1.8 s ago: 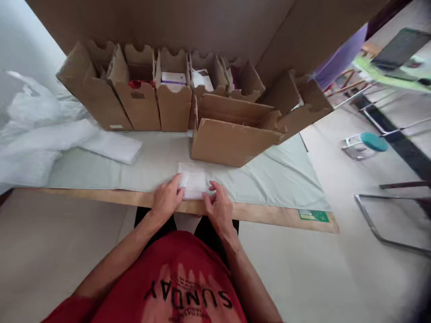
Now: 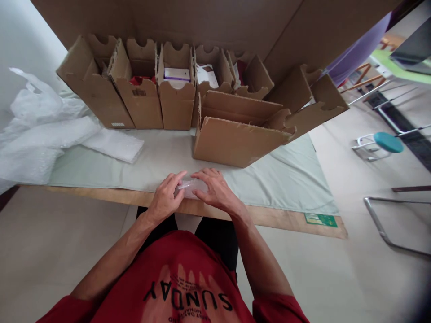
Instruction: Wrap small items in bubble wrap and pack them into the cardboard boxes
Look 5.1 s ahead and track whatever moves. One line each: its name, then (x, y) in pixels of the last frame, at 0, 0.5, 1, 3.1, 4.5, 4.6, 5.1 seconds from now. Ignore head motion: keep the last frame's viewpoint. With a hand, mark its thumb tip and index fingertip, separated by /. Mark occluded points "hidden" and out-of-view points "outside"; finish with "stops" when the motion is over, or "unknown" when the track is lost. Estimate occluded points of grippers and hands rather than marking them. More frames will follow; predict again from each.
small folded bubble wrap bundle: (191, 187) (197, 186) (211, 194) (220, 116) (175, 142) (170, 145) (172, 146)
cardboard box with orange snack packet: (241, 132) (241, 132) (241, 132) (243, 134) (197, 160) (189, 163) (190, 165)
cardboard box with red and white packets: (251, 76) (251, 76) (251, 76) (251, 76) (251, 76) (251, 76) (250, 90)
left hand: (181, 187)/(188, 172) (193, 196)/(195, 186) (204, 198)/(211, 191) (218, 134)/(209, 114) (162, 165)/(160, 145) (156, 165)/(153, 147) (161, 170)/(158, 157)
right hand: (195, 189)/(190, 177) (202, 187)/(206, 187) (223, 193)/(216, 196) (267, 148)/(269, 139) (234, 193)/(235, 175) (242, 186)/(240, 170) (240, 113)/(248, 104)

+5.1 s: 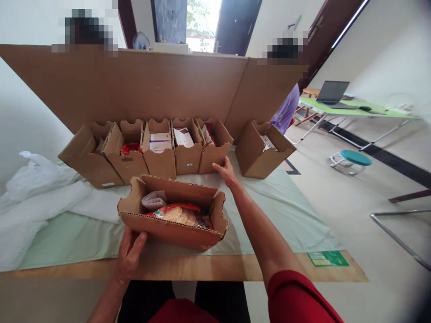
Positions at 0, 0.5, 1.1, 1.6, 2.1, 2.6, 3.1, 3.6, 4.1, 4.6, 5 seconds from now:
small folded bubble wrap bundle: (154, 200) (154, 200) (169, 197) (233, 187) (250, 179) (251, 169) (246, 155) (239, 146) (239, 137) stops
cardboard box with orange snack packet: (173, 216) (177, 215) (199, 222) (279, 229) (275, 205) (265, 187) (260, 170) (249, 156) (245, 146) (242, 145) (239, 142)
left hand: (142, 229)/(140, 214) (145, 232)/(143, 216) (166, 234)/(159, 216) (217, 206)/(215, 187) (235, 203)/(226, 184) (237, 199)/(234, 184) (240, 202)/(233, 183) (230, 214)/(230, 195) (229, 214)/(231, 196) (231, 214)/(232, 198) (231, 214)/(233, 199)
right hand: (212, 162)/(218, 152) (219, 174)/(224, 162) (229, 237)/(228, 216) (263, 258)/(277, 245) (261, 239)/(290, 224) (249, 217)/(264, 205) unknown

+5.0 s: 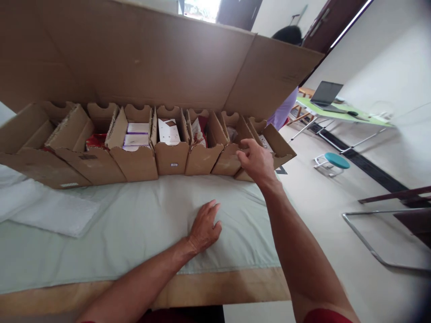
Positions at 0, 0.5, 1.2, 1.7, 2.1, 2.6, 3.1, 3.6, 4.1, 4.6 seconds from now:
cardboard box with red and white packets: (205, 144) (204, 145) (200, 206) (194, 196) (229, 178) (221, 169) stops
bubble wrap sheet: (57, 213) (57, 213) (57, 213) (57, 213) (57, 213) (57, 213) (52, 212) (91, 246) (99, 249) (99, 252)
bubble wrap sheet: hidden hidden hidden hidden hidden hidden (76, 203) (116, 220) (119, 222) (122, 225)
left hand: (217, 222)/(221, 204) (213, 215)/(213, 197) (168, 269)/(156, 239) unknown
right hand: (238, 153)/(237, 145) (213, 152)/(210, 150) (270, 241)/(265, 232) (229, 185)/(216, 180) unknown

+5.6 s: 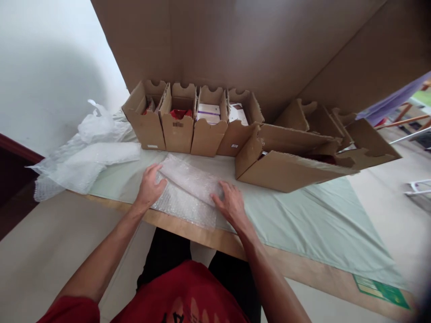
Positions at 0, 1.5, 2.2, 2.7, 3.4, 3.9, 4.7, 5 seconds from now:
bubble wrap sheet: (190, 184) (191, 199) (191, 199) (192, 194) (195, 192) (223, 206) (217, 202) (244, 210)
bubble wrap sheet: (187, 197) (189, 200) (189, 200) (190, 196) (189, 193) (204, 198) (210, 200) (205, 194)
left hand: (165, 178)/(164, 166) (163, 213)/(168, 202) (163, 209)/(167, 202) (166, 205)/(168, 204) (157, 185)/(162, 178) (164, 187)/(162, 189) (186, 186)/(182, 191) (188, 188)/(182, 190)
right hand: (214, 194)/(215, 184) (283, 180)/(295, 160) (291, 191)/(293, 176) (217, 210)/(216, 204) (218, 190)/(217, 189) (255, 205)/(251, 202) (252, 205)/(244, 200) (287, 217)/(280, 211)

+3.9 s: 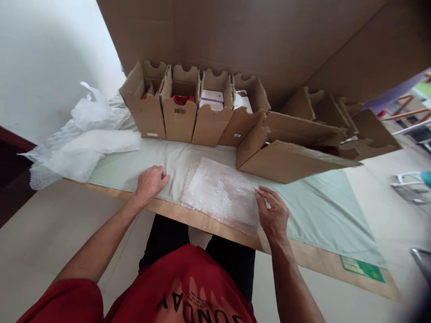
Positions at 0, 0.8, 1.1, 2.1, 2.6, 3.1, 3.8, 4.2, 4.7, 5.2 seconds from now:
bubble wrap sheet: (224, 195) (219, 191) (245, 199) (257, 211) (257, 215) (253, 219) (250, 213) (247, 210) (240, 212) (215, 194)
bubble wrap sheet: (205, 188) (210, 189) (205, 183) (146, 167) stops
left hand: (166, 176)/(163, 178) (187, 176)/(183, 180) (190, 177)/(184, 180) (133, 149)/(130, 144) (225, 230)/(238, 216) (231, 214)/(226, 218) (223, 196)/(221, 195) (222, 195)/(219, 185) (215, 183)/(216, 183) (218, 169)/(226, 161)
right hand: (257, 193)/(252, 192) (254, 194)/(246, 189) (288, 205)/(281, 199) (301, 219)/(298, 210) (268, 242)/(267, 229) (292, 258)/(283, 254) (290, 229)/(288, 228) (285, 228)/(292, 223) (275, 238)/(280, 220) (247, 247)/(246, 231)

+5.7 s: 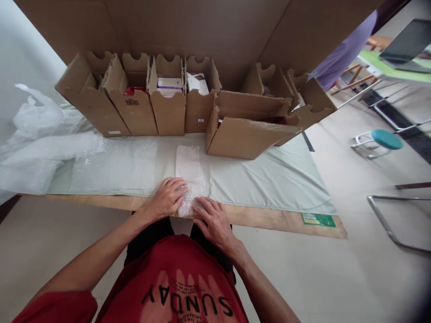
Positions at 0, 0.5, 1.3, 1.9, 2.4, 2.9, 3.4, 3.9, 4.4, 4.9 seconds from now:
bubble wrap sheet: (192, 179) (188, 181) (187, 176) (188, 174) (189, 175) (192, 175) (191, 174) (186, 174) (187, 187) (211, 193)
left hand: (181, 195)/(190, 191) (178, 210)/(189, 194) (177, 185)/(177, 185) (179, 193)/(181, 187) (174, 193)/(182, 190) (178, 190)/(185, 187) (180, 177)/(181, 169) (174, 179)/(170, 169) (187, 189)/(188, 182) (208, 196)/(212, 194)
right hand: (196, 218)/(191, 208) (198, 204)/(192, 205) (194, 190)/(195, 179) (195, 190)/(196, 174) (195, 188)/(197, 174) (192, 194)/(186, 188) (199, 182)/(199, 173) (194, 179)/(188, 175) (196, 191)/(200, 175) (214, 198)/(211, 192)

